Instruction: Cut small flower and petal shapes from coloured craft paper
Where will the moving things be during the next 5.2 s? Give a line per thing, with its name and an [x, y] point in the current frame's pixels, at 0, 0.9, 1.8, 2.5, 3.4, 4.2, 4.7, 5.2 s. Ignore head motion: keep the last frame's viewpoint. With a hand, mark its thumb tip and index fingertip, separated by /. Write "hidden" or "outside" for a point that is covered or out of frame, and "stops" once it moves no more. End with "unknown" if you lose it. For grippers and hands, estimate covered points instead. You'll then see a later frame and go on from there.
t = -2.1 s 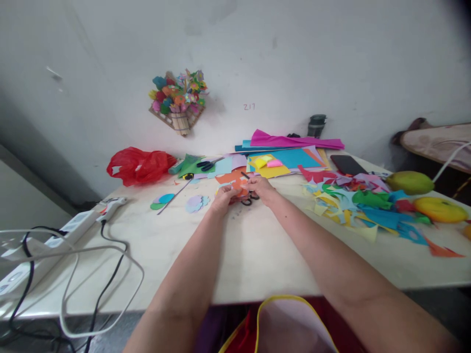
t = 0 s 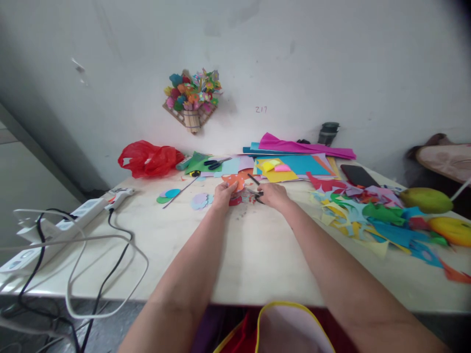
small orange paper flower cutout: [236, 183] [240, 185] [242, 188] stops
black-handled metal scissors: [255, 194] [259, 185] [262, 193] stops
left hand: [242, 180]/[238, 183] [245, 183]/[240, 186] [246, 187]/[241, 189] stops
right hand: [259, 197]/[256, 192] [248, 188]/[253, 188] [255, 197]/[259, 199] [253, 197]/[260, 200] [254, 196]/[261, 201] [256, 200]/[261, 201] stops

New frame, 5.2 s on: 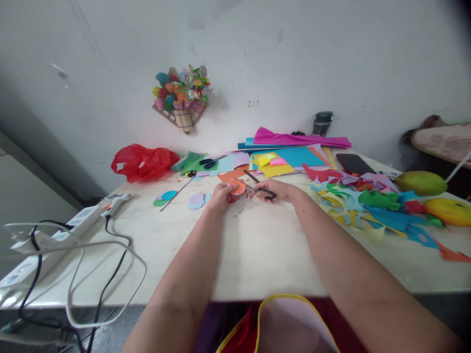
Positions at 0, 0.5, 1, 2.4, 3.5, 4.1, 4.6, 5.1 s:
small orange paper flower cutout: [238, 187] [239, 187] [240, 187] [241, 185] [246, 191] [250, 197] [244, 187] [239, 183]
black-handled metal scissors: [258, 190] [257, 189] [256, 188] [255, 187] [261, 178] [255, 178] stops
left hand: [241, 185]/[237, 186] [238, 185]/[236, 186] [239, 186]/[236, 187] [241, 183]/[237, 185] [245, 190]/[237, 194] [249, 195]/[246, 197] [244, 188]/[242, 189] [241, 186]/[236, 187]
right hand: [252, 197]/[254, 197] [250, 195]/[253, 196] [249, 192]/[254, 194] [246, 190]/[251, 193] [250, 186]/[255, 182] stops

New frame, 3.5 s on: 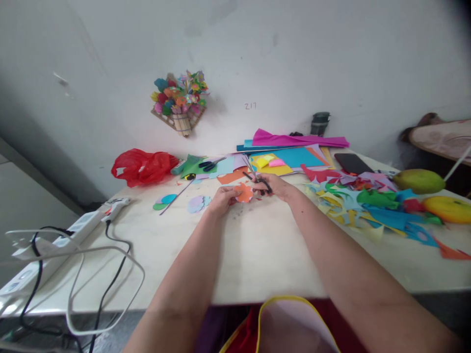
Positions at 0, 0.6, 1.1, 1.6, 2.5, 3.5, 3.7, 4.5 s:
small orange paper flower cutout: [244, 193] [248, 199] [243, 189] [238, 185] [232, 182] stops
black-handled metal scissors: [259, 179] [253, 180] [253, 180] [255, 181] [253, 188] stops
left hand: [244, 192]/[236, 196] [248, 197]/[245, 199] [243, 191]/[240, 191] [239, 188]/[235, 189] [235, 185]/[231, 185] stops
right hand: [249, 188]/[253, 184] [249, 189]/[248, 181] [249, 188]/[248, 180] [248, 188]/[250, 183] [244, 192]/[253, 196] [242, 196]/[251, 198] stops

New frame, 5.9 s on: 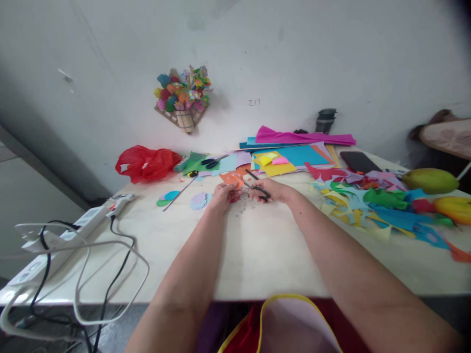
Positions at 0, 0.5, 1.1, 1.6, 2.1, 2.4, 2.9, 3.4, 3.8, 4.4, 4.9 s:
small orange paper flower cutout: [235, 180] [236, 181] [242, 185] [247, 191] [244, 183] [244, 183] [232, 177] stops
black-handled metal scissors: [255, 187] [257, 190] [263, 176] [257, 178] [255, 176] [254, 177] [257, 183] [255, 188] stops
left hand: [240, 183]/[237, 184] [241, 183]/[236, 186] [247, 186]/[241, 189] [251, 191]/[248, 194] unknown
right hand: [244, 194]/[250, 195] [249, 192]/[256, 196] [254, 184]/[258, 179] [250, 185]/[252, 176] [249, 185]/[251, 176] [248, 186]/[250, 177] [249, 188]/[254, 189] [246, 195]/[256, 197] [245, 197]/[254, 198] [250, 201]/[253, 198] [250, 202]/[253, 198]

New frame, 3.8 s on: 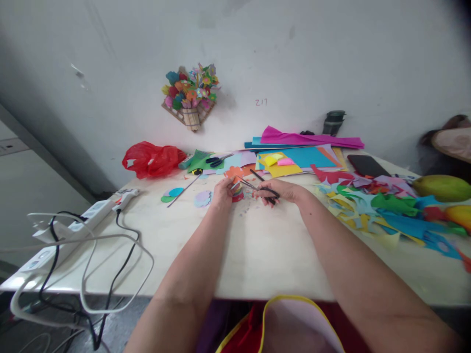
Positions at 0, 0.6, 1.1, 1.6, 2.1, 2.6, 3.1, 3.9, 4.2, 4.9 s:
black-handled metal scissors: [260, 189] [262, 190] [261, 191] [262, 191] [261, 191] [261, 191] [261, 191] [260, 191] [260, 190] [265, 177]
right hand: [250, 196]/[259, 198] [254, 201]/[258, 198] [254, 202]/[258, 198] [254, 202]/[258, 199] [254, 202]/[257, 199] [254, 201]/[257, 199] [252, 201]/[257, 198] [252, 201]/[257, 198] [252, 201]/[257, 198] [254, 182]/[259, 177]

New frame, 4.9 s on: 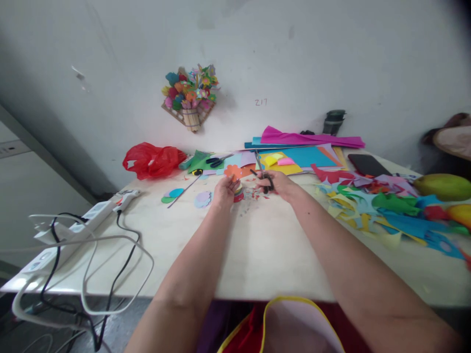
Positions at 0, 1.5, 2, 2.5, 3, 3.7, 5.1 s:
black-handled metal scissors: [265, 177] [257, 176] [260, 177] [260, 183] [256, 186] stops
right hand: [254, 182]/[258, 178] [248, 183]/[253, 175] [255, 187]/[255, 178] [248, 186]/[255, 188] [245, 186]/[253, 191] [242, 187]/[251, 192] [243, 190]/[251, 191]

